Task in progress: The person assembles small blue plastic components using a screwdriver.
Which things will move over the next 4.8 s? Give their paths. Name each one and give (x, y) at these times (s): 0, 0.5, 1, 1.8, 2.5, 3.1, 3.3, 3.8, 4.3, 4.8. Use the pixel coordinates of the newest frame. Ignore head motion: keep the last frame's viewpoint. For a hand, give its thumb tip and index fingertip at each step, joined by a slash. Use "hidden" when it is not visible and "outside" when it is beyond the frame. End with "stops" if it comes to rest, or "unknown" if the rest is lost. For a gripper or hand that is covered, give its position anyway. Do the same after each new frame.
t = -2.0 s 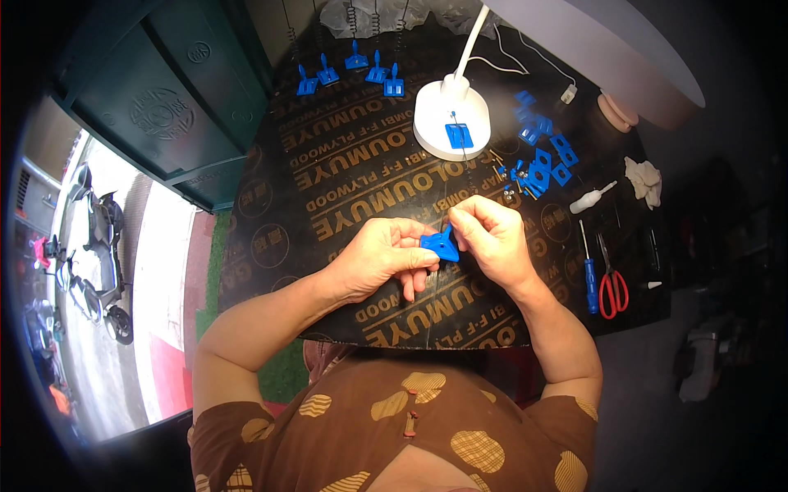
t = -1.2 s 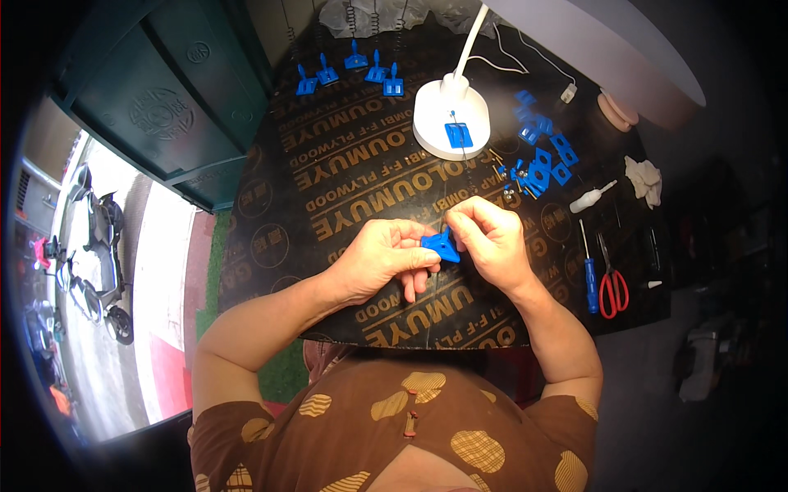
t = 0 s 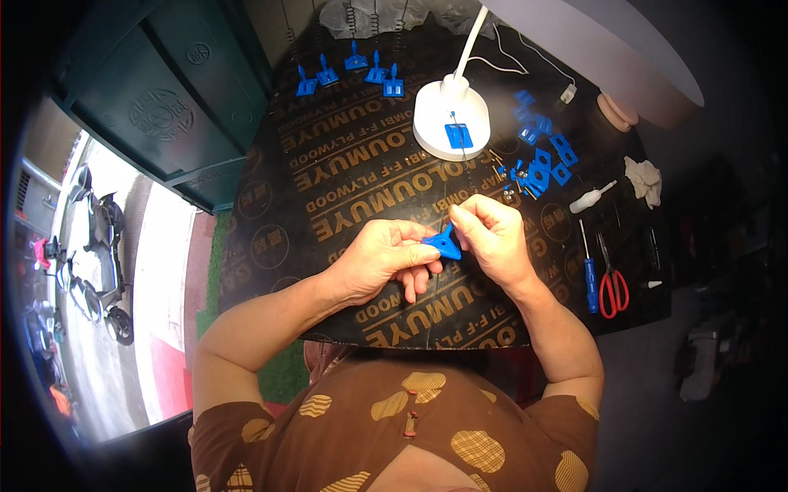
blue plastic square base bracket: (442, 247) (442, 248) (441, 246) (442, 246) (444, 245) (440, 242) (436, 237) (419, 209) (421, 211) (424, 214)
small blue plastic stem: (448, 230) (447, 230) (448, 229) (449, 229) (451, 227) (446, 225) (445, 216) (421, 187) (424, 189) (428, 190)
left hand: (433, 250)/(442, 243) (433, 249)/(441, 239) (433, 248)/(437, 237) (432, 246)/(437, 234) (430, 243)/(433, 234) (424, 243)/(429, 231) (419, 234)/(426, 228) (398, 207)/(409, 207) unknown
right hand: (452, 211)/(452, 226) (451, 213)/(451, 227) (451, 213)/(450, 227) (452, 212)/(452, 227) (455, 211)/(452, 224) (450, 211)/(447, 226) (455, 207)/(448, 226) (546, 180)/(546, 181) (535, 193)/(540, 191) (540, 197)/(543, 200)

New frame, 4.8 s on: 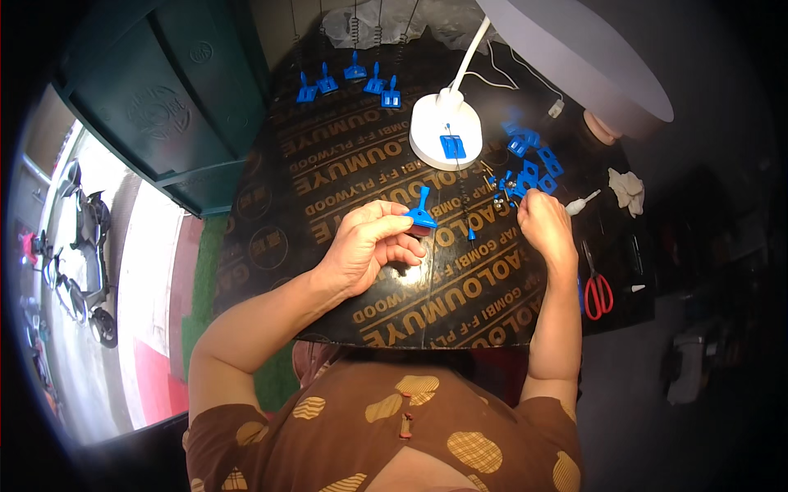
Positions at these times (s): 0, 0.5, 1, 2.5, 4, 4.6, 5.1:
small blue plastic stem: (424, 197) (421, 195) (422, 196) (415, 221) (410, 237) (410, 245) (405, 248)
small brass screw: hidden (508, 189) (431, 232) (430, 230) (434, 229) (439, 223) (433, 227)
left hand: (403, 215)/(408, 213) (405, 218)/(406, 211) (410, 224)/(405, 210) (405, 213)/(405, 207) (409, 220)/(418, 211) (407, 221)/(422, 208) (413, 230)/(421, 211)
right hand: (527, 206)/(530, 209) (515, 200)/(519, 199) (438, 242)/(442, 236) (437, 242)/(440, 236) (446, 234)/(446, 227) (446, 228)/(447, 221) (440, 230)/(443, 224)

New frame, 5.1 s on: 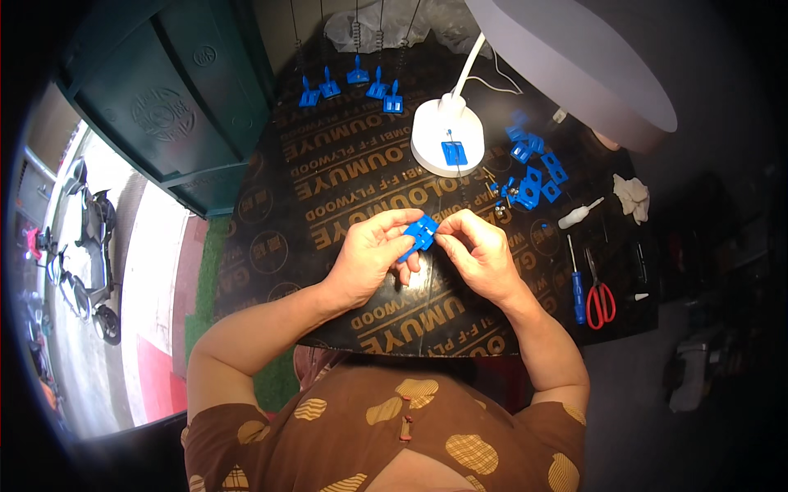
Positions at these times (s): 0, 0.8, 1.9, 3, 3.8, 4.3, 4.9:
blue plastic square base bracket: (421, 232) (408, 231) (413, 235) (403, 231) stops
left hand: (413, 237)/(422, 217) (405, 251)/(411, 220) (407, 230)/(415, 213) (390, 217)/(388, 211) (398, 221)/(393, 215) (403, 229)/(396, 220) (401, 227)/(402, 212)
right hand: (441, 237)/(443, 232) (440, 242)/(435, 233) (437, 241)/(427, 231) (449, 219)/(441, 211) (444, 230)/(434, 220) (430, 237)/(425, 230) (429, 239)/(425, 233)

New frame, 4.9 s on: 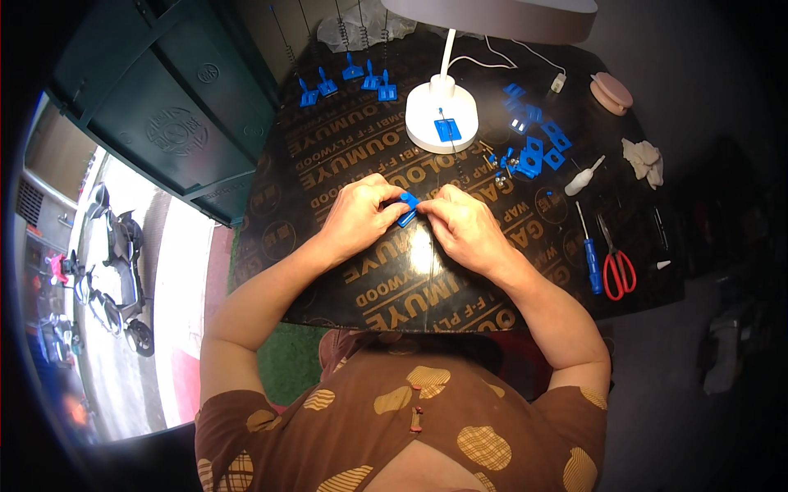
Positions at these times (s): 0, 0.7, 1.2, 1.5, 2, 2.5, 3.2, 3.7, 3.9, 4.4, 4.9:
blue plastic square base bracket: (406, 209) (407, 207) (399, 199) (397, 192) (402, 202) (411, 217) (417, 230) (419, 237) (420, 238) (422, 243) (428, 243)
small blue plastic stem: hidden (430, 178) (430, 178) (431, 177) (432, 180) (444, 186) (424, 217) (421, 222) (422, 225) stops
left hand: (402, 207)/(403, 193) (401, 219)/(393, 202) (396, 209)/(386, 195) (391, 201)/(387, 188) (399, 208)/(404, 193) (407, 219)/(414, 205) (411, 236)/(421, 216) (415, 244)/(424, 223) (416, 245)/(425, 226) (417, 249)/(427, 230) (413, 237)/(422, 229)
right hand: (430, 215)/(425, 210) (439, 209)/(432, 203) (445, 213)/(445, 205) (457, 185)/(453, 177) (451, 179)/(449, 176) (457, 183)/(450, 179) (442, 208)/(440, 201) (435, 216)/(438, 212) (435, 218)/(440, 215) (431, 226)/(437, 221) (431, 211)/(432, 219)

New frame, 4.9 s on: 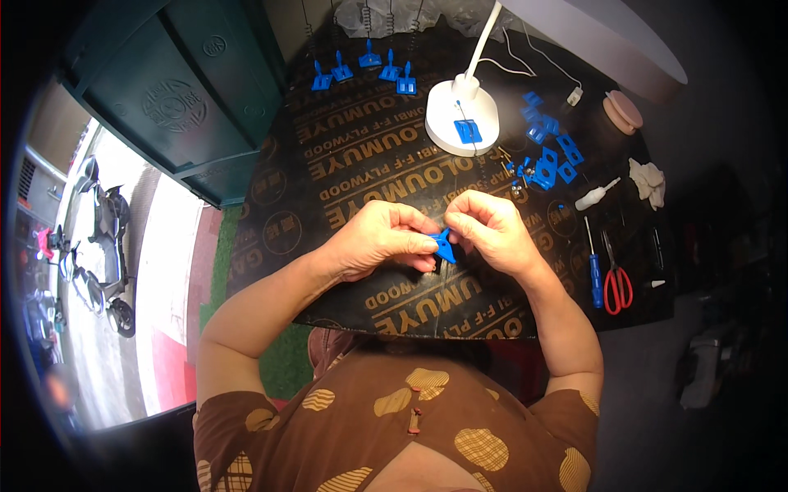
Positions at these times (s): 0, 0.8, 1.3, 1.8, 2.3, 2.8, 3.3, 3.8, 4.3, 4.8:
blue plastic square base bracket: (443, 248) (444, 256) (445, 252) (447, 249) (446, 248) (437, 215) (424, 194) stops
small blue plastic stem: (446, 232) (448, 235) (453, 236) (453, 236) (451, 233) (440, 192) (422, 171) (424, 172) (418, 167) (419, 167)
left hand: (430, 242)/(437, 233) (436, 246)/(439, 246) (431, 244)/(438, 240) (432, 241)/(433, 237) (432, 238)/(434, 235) (417, 212)/(426, 208) (404, 189)/(411, 187) stops
right hand: (450, 216)/(449, 224) (451, 217)/(449, 229) (456, 218)/(455, 226) (454, 220)/(454, 229) (452, 217)/(450, 225) (490, 182)/(476, 184) (483, 205)/(484, 200) (477, 213)/(476, 209) (475, 221)/(472, 213) (477, 224)/(472, 216)

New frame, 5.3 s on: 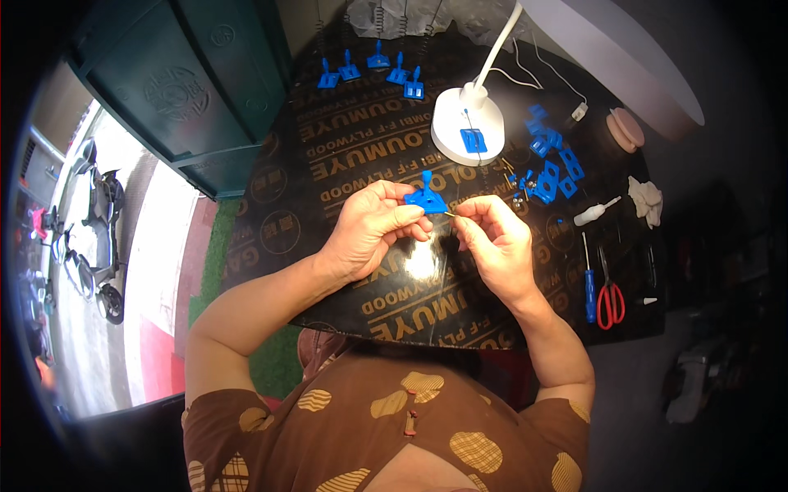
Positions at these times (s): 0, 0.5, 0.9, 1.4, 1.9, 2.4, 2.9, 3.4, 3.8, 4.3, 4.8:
blue plastic square base bracket: (427, 202) (431, 212) (432, 214) (436, 212) (432, 212) (425, 213) (417, 208) (419, 209) (425, 222) (425, 234) (425, 245)
small blue plastic stem: (427, 181) (438, 192) (441, 195) (421, 229) (385, 307) (385, 307) (416, 342) (414, 281) (450, 211) (457, 212) (439, 239)
left hand: (414, 208)/(414, 194) (425, 222)/(422, 201) (429, 228)/(422, 206) (421, 213)/(418, 205) (420, 210)/(422, 201) (416, 212)/(417, 196) (406, 201)/(410, 191) (407, 199)/(413, 194) (409, 205)/(420, 204) (417, 209)/(427, 216) (424, 223)/(427, 226)
right hand: (457, 224)/(458, 217) (452, 224)/(459, 223) (451, 226)/(459, 224) (447, 226)/(453, 224) (444, 221)/(449, 219) (446, 226)/(445, 218) (430, 329)/(418, 311) (429, 285)/(434, 276) (457, 221)/(449, 219) (459, 222)/(456, 222) (450, 241)/(450, 241)

